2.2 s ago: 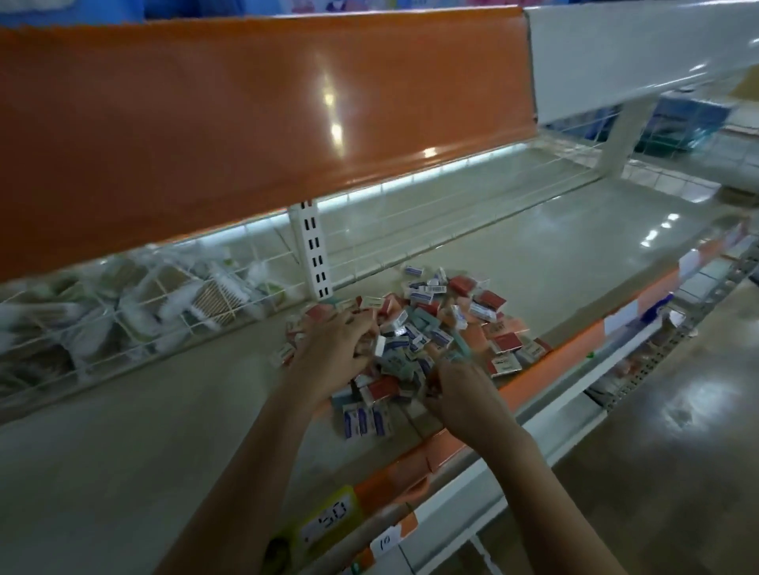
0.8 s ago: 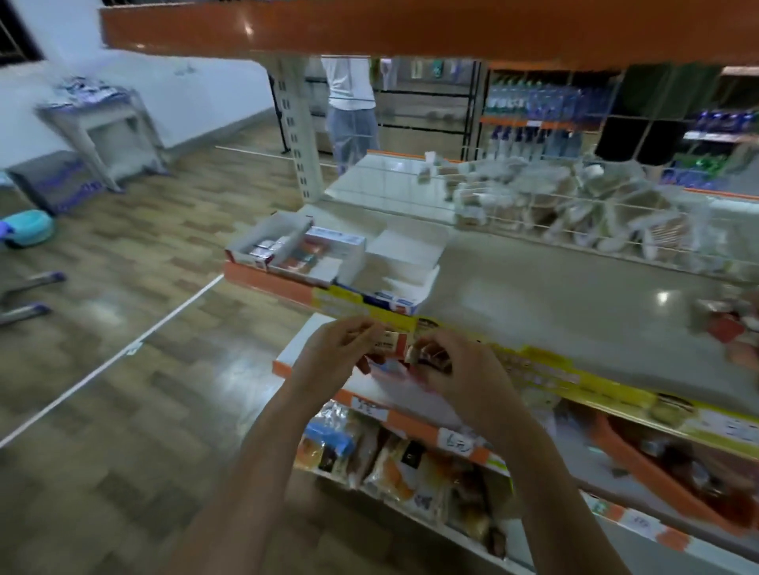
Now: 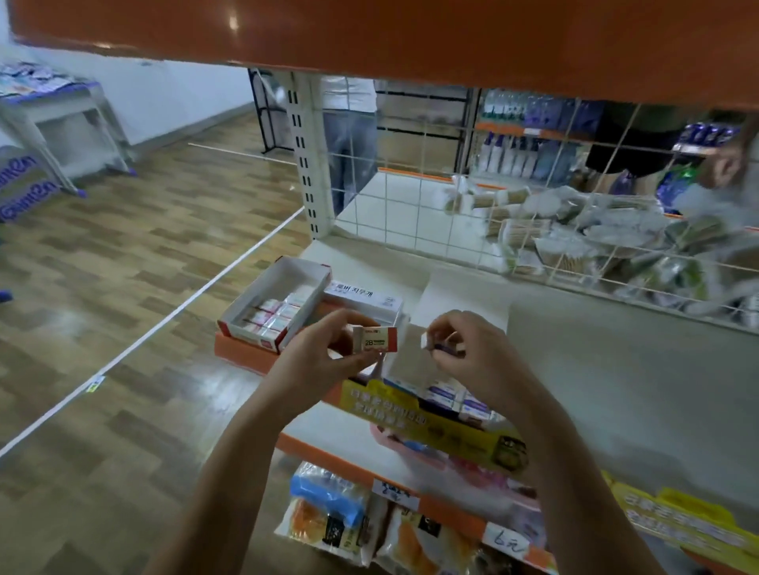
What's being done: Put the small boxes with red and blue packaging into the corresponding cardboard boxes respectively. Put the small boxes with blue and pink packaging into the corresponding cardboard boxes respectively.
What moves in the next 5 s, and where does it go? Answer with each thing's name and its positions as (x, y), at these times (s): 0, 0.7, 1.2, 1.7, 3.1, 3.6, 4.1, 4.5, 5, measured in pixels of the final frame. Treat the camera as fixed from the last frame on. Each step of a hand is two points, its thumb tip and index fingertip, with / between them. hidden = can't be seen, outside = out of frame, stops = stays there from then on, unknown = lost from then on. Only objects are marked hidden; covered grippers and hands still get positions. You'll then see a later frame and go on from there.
red and white eraser: (377, 339) (374, 305) (320, 291) (267, 282) (277, 294) hidden hidden hidden hidden
blue and white eraser: (436, 344) (407, 362) (412, 381) stops
left hand: (380, 357)/(379, 328) (371, 319)/(379, 293) (317, 310)/(323, 281) (268, 289)/(277, 274) (280, 281)/(287, 287) (310, 276)/(310, 272) (582, 426)/(588, 399) outside outside
right hand: (434, 351)/(425, 341) (402, 365)/(399, 354) (403, 330)/(401, 329) (294, 310)/(300, 302) (303, 333)/(308, 311) (321, 318)/(325, 309) (616, 441)/(631, 418) outside outside

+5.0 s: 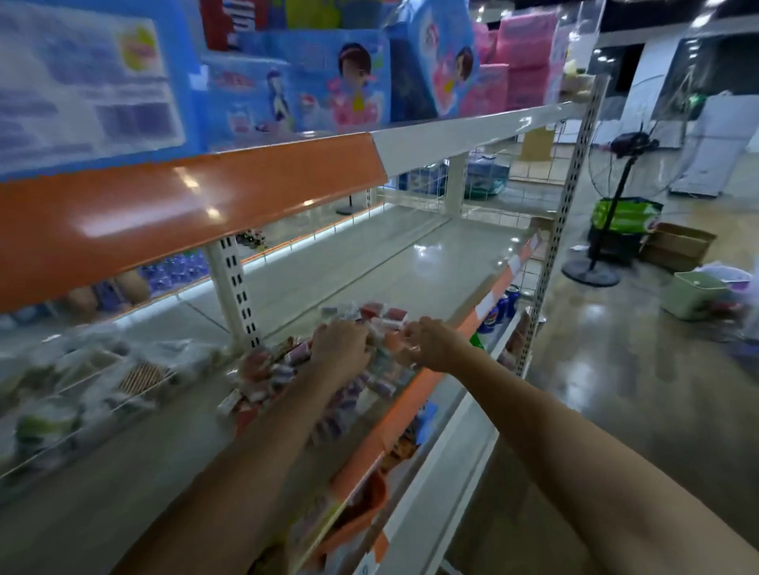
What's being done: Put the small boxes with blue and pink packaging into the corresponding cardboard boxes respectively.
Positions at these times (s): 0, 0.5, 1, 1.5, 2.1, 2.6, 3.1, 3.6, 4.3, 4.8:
blue and white eraser: hidden hidden (378, 329) (336, 365) outside hidden hidden hidden outside outside
blue and white eraser: hidden hidden (383, 307) (350, 336) outside outside hidden hidden hidden hidden
left hand: (372, 345)/(370, 336) (367, 330)/(376, 320) (385, 335)/(371, 326) (340, 365)/(329, 354) outside unknown
right hand: (404, 345)/(409, 334) (384, 320)/(385, 318) (388, 316)/(381, 306) (351, 345)/(347, 342) outside outside unknown

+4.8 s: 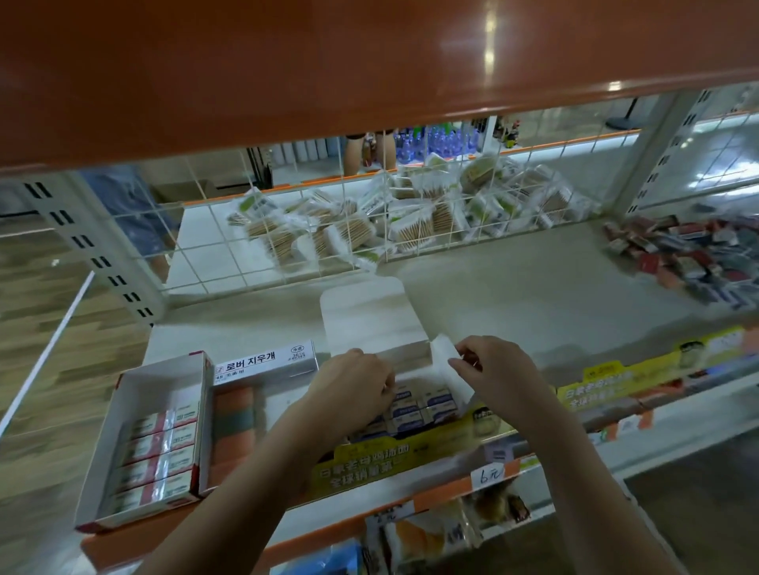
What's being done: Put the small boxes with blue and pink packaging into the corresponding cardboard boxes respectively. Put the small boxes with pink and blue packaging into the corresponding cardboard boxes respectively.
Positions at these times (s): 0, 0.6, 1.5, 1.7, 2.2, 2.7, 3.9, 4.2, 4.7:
pink eraser: hidden hidden hidden hidden hidden outside (578, 406) (464, 434) (279, 405)
pink eraser: hidden hidden hidden hidden hidden outside (611, 379) (510, 404) (335, 359)
left hand: (391, 377)/(393, 379) (622, 333)/(615, 311) outside outside outside outside (559, 404)/(579, 390) (477, 448)/(461, 416) (291, 414)/(285, 381)
right hand: (450, 353)/(453, 351) (613, 346)/(615, 328) outside outside outside outside (587, 355)/(596, 377) (489, 381)/(496, 399) (332, 356)/(317, 352)

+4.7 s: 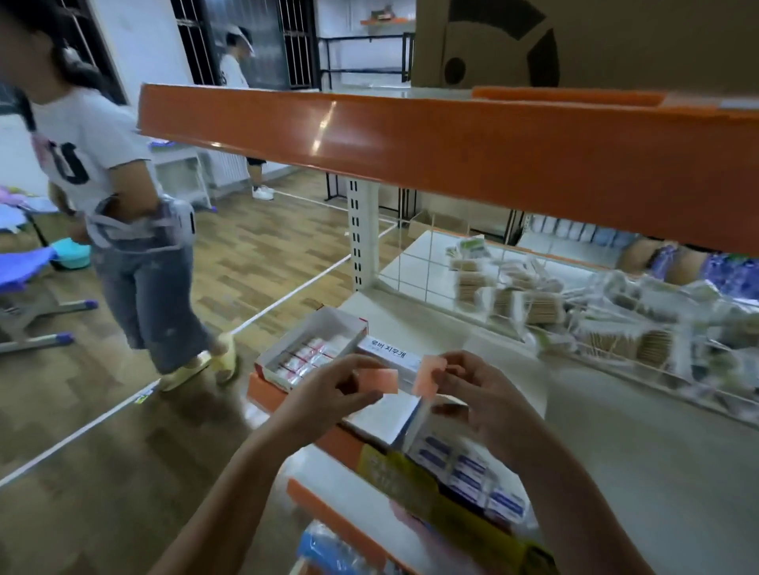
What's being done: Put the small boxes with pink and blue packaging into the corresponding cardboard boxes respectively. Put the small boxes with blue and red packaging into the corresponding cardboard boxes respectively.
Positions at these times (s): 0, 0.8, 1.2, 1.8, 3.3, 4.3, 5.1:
pink eraser: (377, 381) (335, 342) (332, 357) (364, 382) (363, 398) hidden hidden
pink eraser: (429, 376) (357, 403) (353, 413) stops
left hand: (381, 394)/(391, 367) (333, 340)/(341, 338) (336, 359)/(336, 356) (372, 377)/(376, 376) (386, 391)/(391, 390) outside outside
right hand: (431, 374)/(424, 365) (360, 390)/(357, 383) (356, 408)/(350, 401) (412, 381)/(416, 377) (413, 400)/(422, 407) outside unknown

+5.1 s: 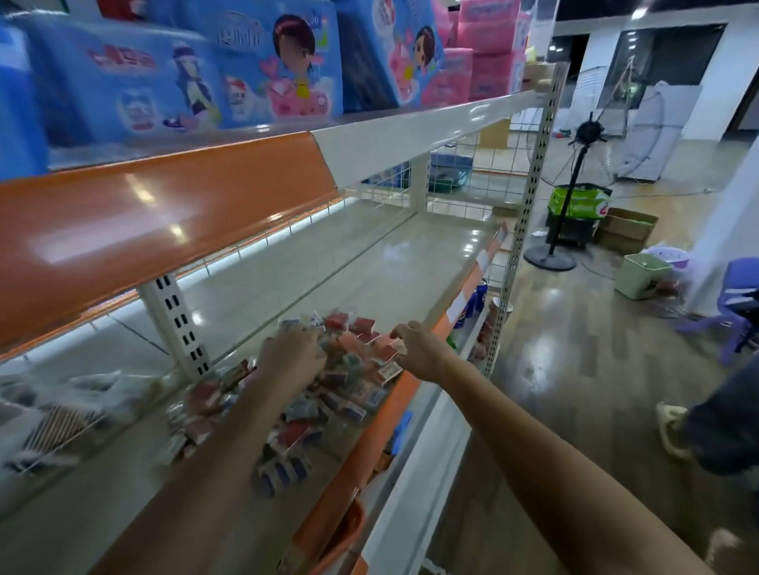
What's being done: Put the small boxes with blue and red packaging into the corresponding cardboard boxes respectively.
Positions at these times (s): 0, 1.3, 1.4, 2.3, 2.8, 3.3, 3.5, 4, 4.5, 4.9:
blue and white eraser: hidden (324, 348) (318, 357) outside hidden hidden hidden hidden hidden hidden
pink eraser: (389, 346) (350, 343) (342, 349) outside hidden hidden hidden hidden hidden hidden
left hand: (323, 348)/(316, 331) (327, 352)/(322, 336) (313, 363)/(311, 345) outside unknown
right hand: (394, 353)/(393, 333) (356, 349)/(342, 335) (348, 356)/(334, 342) outside unknown

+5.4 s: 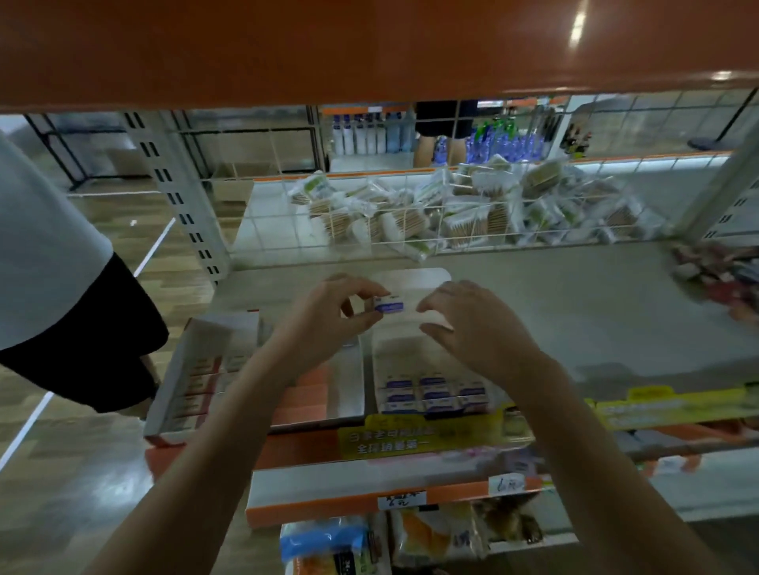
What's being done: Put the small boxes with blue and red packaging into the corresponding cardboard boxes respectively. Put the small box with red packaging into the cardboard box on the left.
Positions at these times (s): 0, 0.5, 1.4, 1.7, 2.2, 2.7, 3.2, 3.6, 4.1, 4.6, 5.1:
blue and white eraser: (387, 306) (463, 362) hidden hidden hidden hidden hidden hidden hidden hidden hidden
red and white eraser: hidden hidden hidden hidden hidden hidden outside outside outside outside (610, 567)
red and white eraser: hidden hidden hidden hidden hidden outside outside outside outside outside (642, 516)
left hand: (380, 314)/(393, 295) (469, 371)/(463, 356) (595, 336)/(588, 316) outside outside outside outside outside outside outside outside/(611, 574)
right hand: (416, 318)/(411, 298) (485, 348)/(488, 335) (598, 352)/(598, 328) outside outside outside outside outside outside outside (647, 532)/(659, 516)

